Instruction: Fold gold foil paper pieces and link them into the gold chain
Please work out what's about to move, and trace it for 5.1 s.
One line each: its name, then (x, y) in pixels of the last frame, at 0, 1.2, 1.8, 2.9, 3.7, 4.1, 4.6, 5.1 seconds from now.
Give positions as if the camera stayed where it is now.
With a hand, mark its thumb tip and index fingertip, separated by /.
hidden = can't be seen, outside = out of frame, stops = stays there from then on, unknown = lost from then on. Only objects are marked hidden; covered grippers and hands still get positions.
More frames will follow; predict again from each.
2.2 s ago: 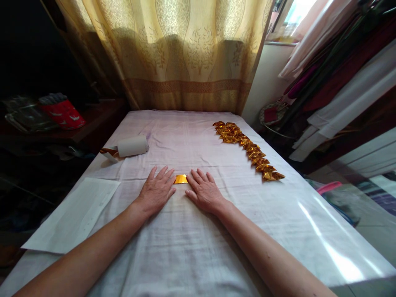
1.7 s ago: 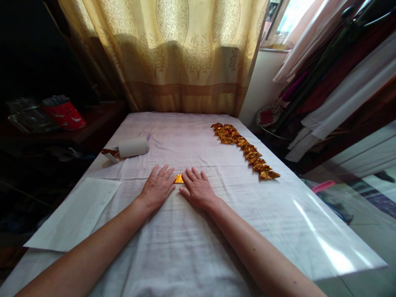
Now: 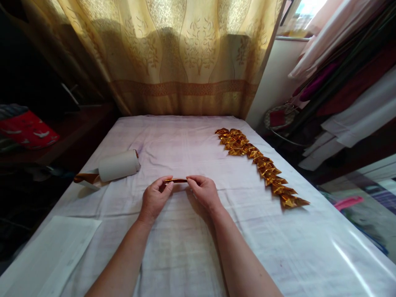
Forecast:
small folded gold foil piece: (178, 181) (178, 182) (176, 182) (177, 182) (209, 165) (240, 157) stops
right hand: (188, 179)/(183, 180) (189, 182)/(184, 177) (189, 180)/(184, 180) (187, 182)/(184, 185) (220, 166)/(219, 166) (251, 159)/(252, 155) (238, 163)/(238, 159) (231, 169)/(230, 165)

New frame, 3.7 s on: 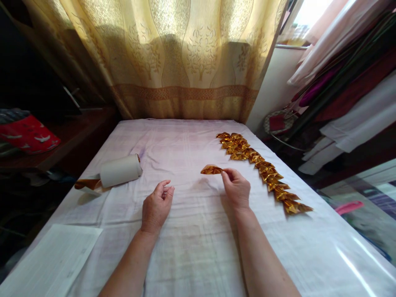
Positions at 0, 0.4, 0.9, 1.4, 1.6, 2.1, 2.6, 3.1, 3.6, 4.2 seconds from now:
small folded gold foil piece: (212, 170) (242, 161) stops
gold foil sheet with white backing: (120, 170) (120, 170) (120, 170) (120, 170) (120, 170) (119, 170) (146, 179) (181, 215) (188, 212) (188, 206)
left hand: (171, 188)/(170, 183) (169, 189)/(172, 185) (170, 189)/(172, 187) (168, 187)/(171, 185) (159, 182)/(160, 180) (123, 172)/(117, 164) (149, 182)/(151, 176) (183, 224)/(185, 202) (186, 211)/(187, 200) (191, 223)/(189, 218)
right hand: (223, 171)/(221, 171) (253, 163)/(254, 159) (241, 167)/(240, 164) (233, 173)/(232, 170) (227, 178)/(223, 177) (225, 179)/(221, 178) (225, 178)/(220, 178) (224, 179)/(220, 177) (208, 230)/(197, 216) (204, 219)/(201, 220)

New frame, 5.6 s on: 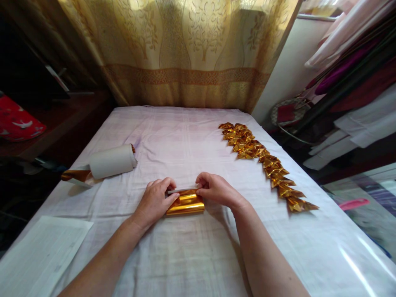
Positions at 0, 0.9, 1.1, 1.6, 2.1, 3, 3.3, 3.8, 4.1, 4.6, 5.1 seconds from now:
left hand: (175, 194)/(174, 192) (176, 191)/(175, 193) (176, 191)/(175, 193) (176, 191)/(178, 190) (180, 195)/(180, 192) (180, 194)/(180, 192) (181, 194)/(179, 192) (181, 195)/(180, 192) (181, 195)/(179, 192) (185, 197)/(180, 192) (185, 207)/(180, 193)
right hand: (201, 192)/(195, 187) (200, 192)/(197, 195) (199, 192)/(196, 195) (201, 190)/(197, 188) (198, 184)/(194, 187) (184, 200)/(184, 205) (182, 228)/(176, 210) (196, 241)/(193, 217) (200, 210)/(196, 192) (195, 194)/(196, 180) (194, 194)/(195, 179)

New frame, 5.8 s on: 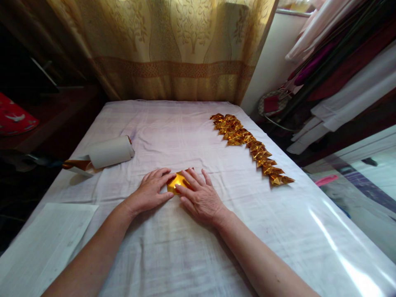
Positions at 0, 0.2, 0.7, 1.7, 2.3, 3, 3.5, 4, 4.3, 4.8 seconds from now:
left hand: (172, 192)/(176, 176) (171, 193)/(176, 176) (170, 193)/(176, 176) (178, 194)/(181, 176) (179, 219)/(181, 192) (174, 197)/(176, 189) (175, 196)/(173, 193) (169, 192)/(170, 194) (167, 188)/(165, 194) (166, 186)/(162, 194)
right hand: (180, 197)/(174, 185) (183, 206)/(178, 194) (204, 197)/(199, 188) (191, 187)/(192, 171) (193, 187)/(192, 172) (185, 199)/(185, 180) (188, 194)/(184, 192) (190, 187)/(192, 190) (192, 185)/(192, 189) (191, 183)/(194, 188)

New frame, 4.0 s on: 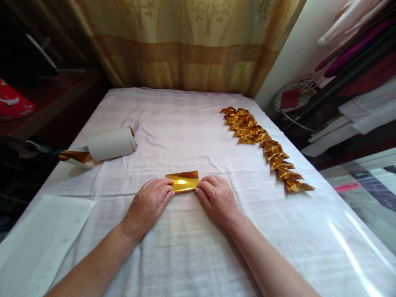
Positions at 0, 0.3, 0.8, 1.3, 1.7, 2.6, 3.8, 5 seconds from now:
left hand: (173, 192)/(173, 194) (170, 187)/(167, 193) (169, 184)/(165, 192) (170, 184)/(165, 192) (170, 185)/(165, 193) (198, 219)/(194, 190) (172, 219)/(172, 194) (181, 207)/(180, 190)

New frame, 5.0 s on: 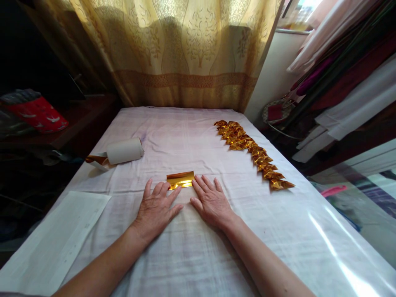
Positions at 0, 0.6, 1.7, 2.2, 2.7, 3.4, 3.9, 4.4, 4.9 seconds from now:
gold foil sheet with white backing: (181, 180) (180, 181) (184, 184) (186, 193) (187, 194) (193, 183) (183, 184) (192, 186) (188, 192)
left hand: (180, 202)/(180, 188) (173, 184)/(166, 175) (179, 189)/(175, 184) (179, 186)/(171, 168) unknown

